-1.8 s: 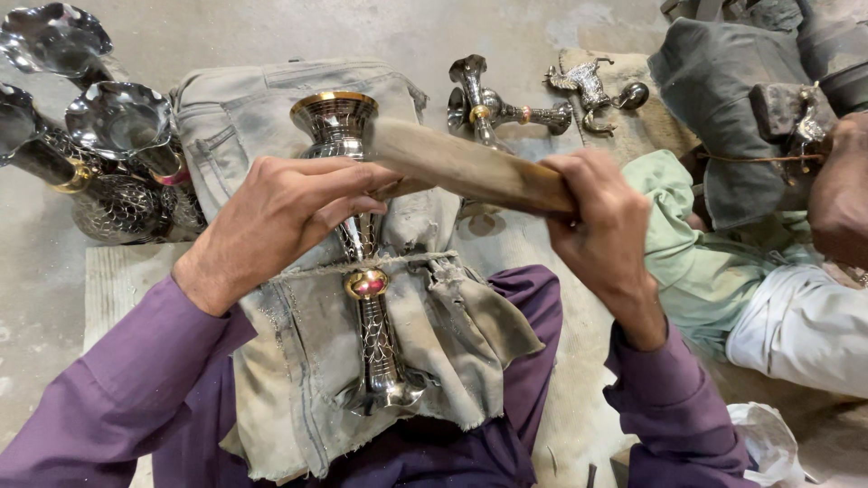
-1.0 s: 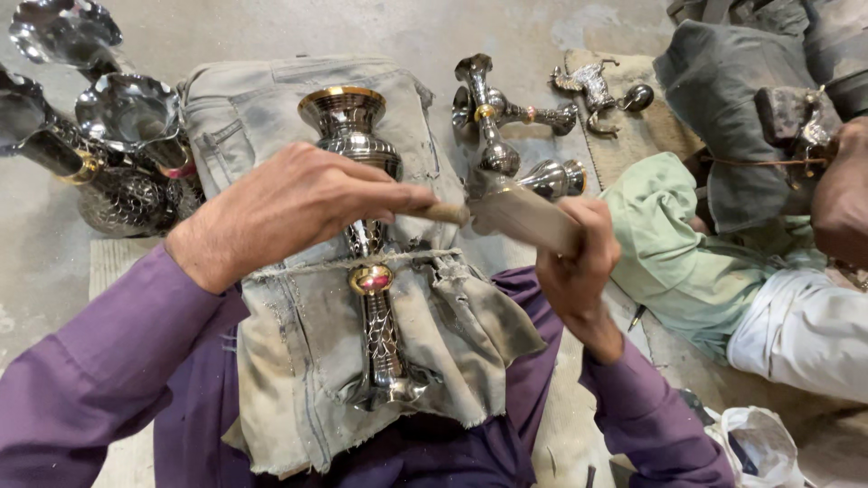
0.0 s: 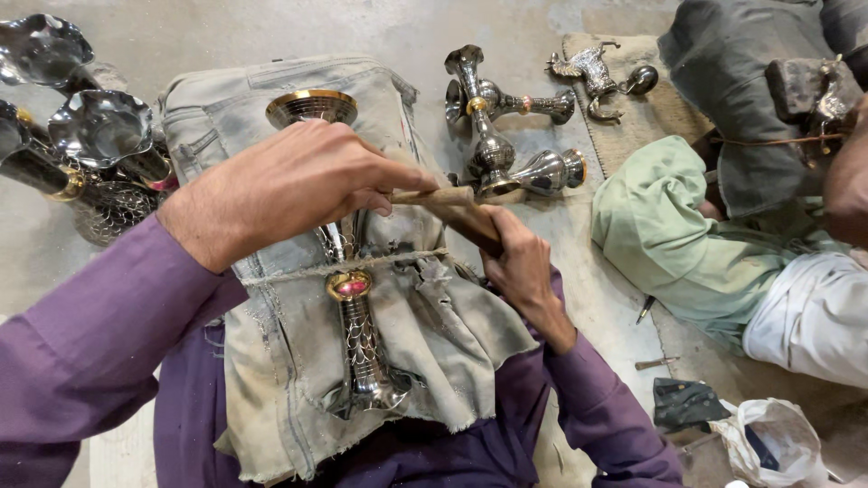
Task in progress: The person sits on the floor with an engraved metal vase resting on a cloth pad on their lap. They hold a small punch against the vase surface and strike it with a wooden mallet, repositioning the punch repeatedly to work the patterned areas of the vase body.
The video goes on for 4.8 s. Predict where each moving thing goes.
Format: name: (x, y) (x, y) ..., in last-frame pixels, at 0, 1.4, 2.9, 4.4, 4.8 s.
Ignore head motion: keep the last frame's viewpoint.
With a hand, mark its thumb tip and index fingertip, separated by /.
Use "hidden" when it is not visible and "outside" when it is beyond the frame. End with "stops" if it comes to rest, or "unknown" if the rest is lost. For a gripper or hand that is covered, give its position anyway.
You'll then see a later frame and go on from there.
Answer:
wooden mallet stick: (468, 224) (592, 162) (487, 54) (532, 210) (534, 188)
small metal punch: (423, 198) (402, 178) (359, 155) (416, 191) (389, 166)
left hand: (381, 200)/(430, 179) (373, 201)/(403, 165) (351, 177)/(348, 123) (384, 202)/(421, 178) (374, 170)/(407, 149)
right hand: (486, 246)/(485, 211) (528, 200)/(553, 171) (520, 152)/(515, 71) (498, 236)/(506, 219) (512, 233)/(521, 213)

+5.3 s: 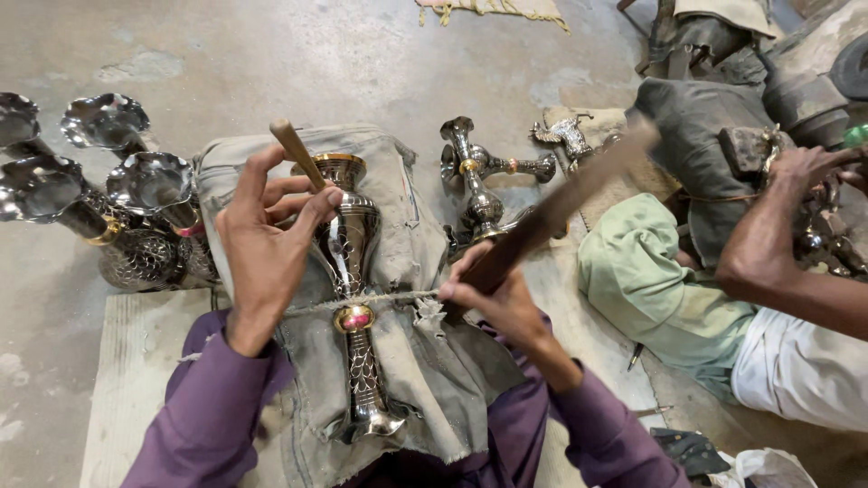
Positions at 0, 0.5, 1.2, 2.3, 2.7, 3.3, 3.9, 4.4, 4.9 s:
wooden mallet stick: (549, 217) (454, 60) (409, 108) (500, 190) (501, 193) (521, 96) (404, 94) (376, 86) (351, 82)
small metal punch: (304, 163) (302, 171) (329, 161) (404, 184) (375, 167) (370, 159) (337, 157) (327, 162) (329, 166)
left hand: (332, 190)/(295, 148) (334, 192)/(288, 156) (349, 189)/(323, 149) (383, 215)/(409, 172) (367, 192)/(385, 152) (360, 196)/(373, 142) (349, 186)/(332, 139) (348, 192)/(317, 153) (352, 196)/(321, 158)
right hand: (445, 288)/(459, 268) (533, 127)/(524, 36) (508, 111)/(441, 56) (515, 262)/(524, 194) (518, 264)/(532, 205) (551, 195)/(557, 115) (512, 115)/(458, 49) (470, 86)/(404, 28) (463, 96)/(395, 26)

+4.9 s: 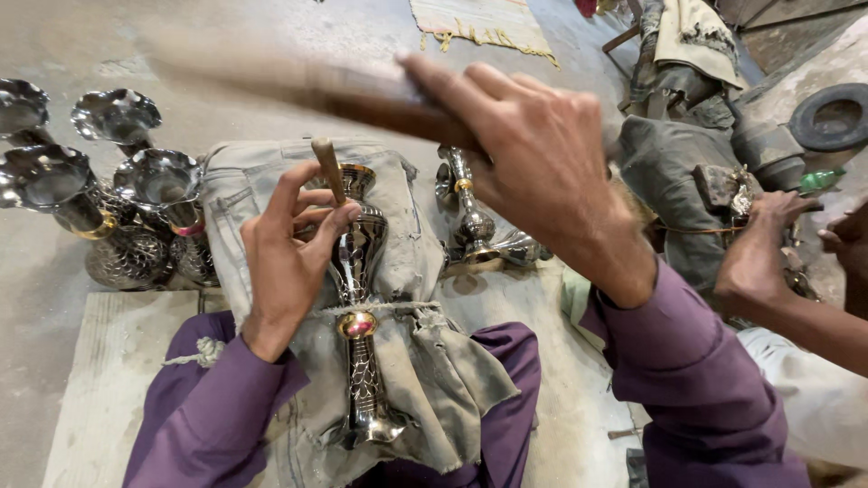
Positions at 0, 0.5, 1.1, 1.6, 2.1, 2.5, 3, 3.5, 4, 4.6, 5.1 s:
wooden mallet stick: (366, 98) (450, 104) (444, 165) (471, 212) (485, 191) (486, 165) (451, 117) (424, 99) (372, 101) (339, 61) (381, 123)
small metal punch: (332, 176) (372, 178) (389, 195) (407, 222) (367, 173) (380, 178) (377, 173) (364, 175) (340, 177) (320, 193) (339, 188)
left hand: (353, 206)/(325, 168) (364, 210)/(370, 163) (371, 226)/(389, 178) (386, 243)/(418, 212) (362, 209)/(367, 165) (362, 209)/(384, 163) (367, 208)/(379, 161) (363, 206)/(368, 162) (353, 209)/(336, 164) (348, 217)/(313, 177) (352, 216)/(332, 172)
right hand: (470, 119)/(413, 50) (514, 173)/(505, 101) (511, 235)/(499, 179) (499, 272)/(511, 230) (499, 261)/(516, 205) (532, 238)/(533, 177) (533, 182)/(524, 108) (531, 153)/(502, 83) (499, 133)/(452, 63) (464, 128)/(417, 46) (497, 148)/(453, 83)

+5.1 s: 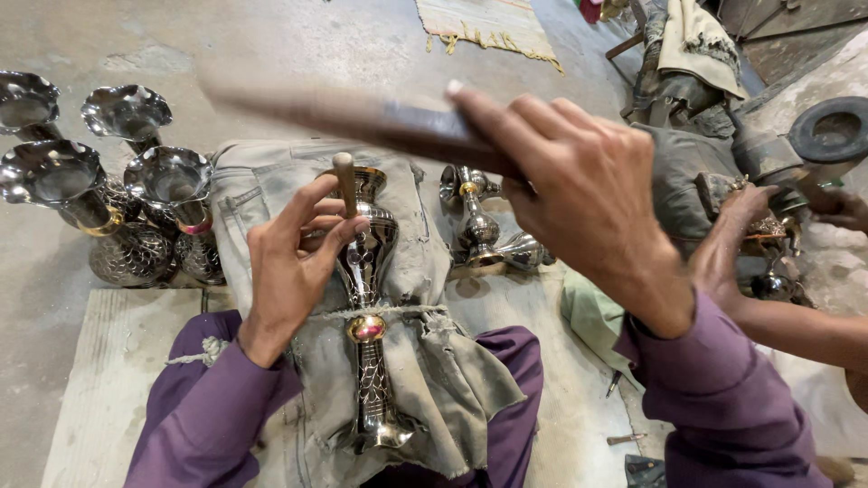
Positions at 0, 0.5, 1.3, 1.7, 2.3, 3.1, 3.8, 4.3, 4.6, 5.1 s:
wooden mallet stick: (393, 126) (440, 158) (324, 453) (321, 467) (531, 323) (469, 206) (466, 190) (462, 182) (450, 163) (409, 172)
small metal punch: (347, 190) (391, 214) (256, 220) (246, 208) (375, 190) (406, 206) (408, 202) (397, 198) (385, 192) (347, 208)
left hand: (360, 217)/(340, 173) (375, 238)/(392, 190) (281, 244)/(251, 203) (273, 239)/(244, 193) (366, 221)/(384, 176) (388, 235)/(414, 189) (388, 227)/(413, 179) (379, 227)/(395, 179) (375, 223)/(380, 177) (360, 224)/(341, 184)
right hand: (507, 154)/(467, 88) (529, 230)/(526, 167) (412, 462)/(410, 410) (411, 472)/(397, 418) (427, 384)/(449, 359) (520, 293)/(539, 228) (520, 276)/(532, 202) (539, 263)/(541, 187) (548, 228)/(530, 159) (511, 194)/(481, 133)

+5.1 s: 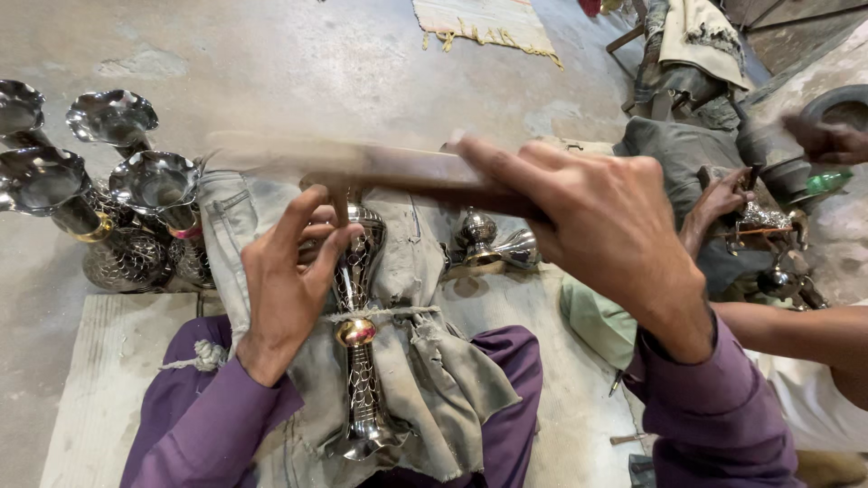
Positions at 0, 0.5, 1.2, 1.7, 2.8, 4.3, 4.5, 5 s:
wooden mallet stick: (400, 172) (416, 103) (463, 162) (535, 263) (495, 213) (478, 209) (515, 164) (476, 110)
small metal punch: (340, 210) (346, 207) (385, 216) (412, 247) (404, 217) (395, 217) (394, 211) (370, 208)
left hand: (354, 225)/(333, 186) (351, 231)/(337, 193) (369, 239)/(381, 193) (374, 254)/(413, 238) (380, 244)/(410, 204) (378, 242)/(398, 200) (374, 241)/(386, 192) (359, 235)/(362, 190)
right hand: (504, 193)/(471, 131) (519, 199)/(507, 121) (527, 254)/(537, 207) (506, 295)/(523, 272) (523, 287)/(544, 229) (559, 256)/(563, 194) (550, 246)/(548, 183) (538, 208)/(531, 134)

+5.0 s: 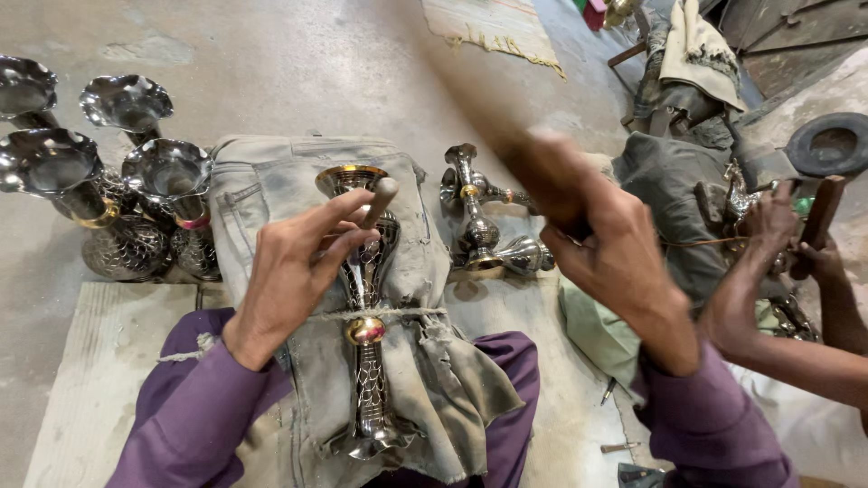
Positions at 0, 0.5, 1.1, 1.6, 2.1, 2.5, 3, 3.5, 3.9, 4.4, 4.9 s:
wooden mallet stick: (488, 115) (361, 116) (343, 119) (473, 123) (539, 273) (499, 214) (469, 225) (460, 202) (502, 125) (431, 111) (321, 154)
small metal punch: (377, 207) (332, 220) (339, 223) (382, 223) (408, 244) (388, 222) (395, 217) (384, 218) (381, 218) (349, 217) (309, 227)
left hand: (364, 234)/(371, 189) (350, 238)/(321, 202) (349, 240)/(334, 204) (371, 245)/(382, 201) (374, 253)/(414, 229) (375, 249)/(406, 207) (371, 245)/(400, 206) (365, 246)/(382, 197) (358, 241)/(371, 196) (346, 238)/(345, 198) (339, 239)/(310, 224)
right hand: (543, 215)/(542, 142) (492, 173)/(447, 121) (487, 186)/(442, 132) (519, 240)/(516, 171) (519, 284)/(535, 249) (519, 282)/(535, 239) (519, 284)/(519, 228) (546, 244)/(546, 181) (545, 219)/(556, 145) (530, 179)/(497, 139) (402, 139)/(338, 101)

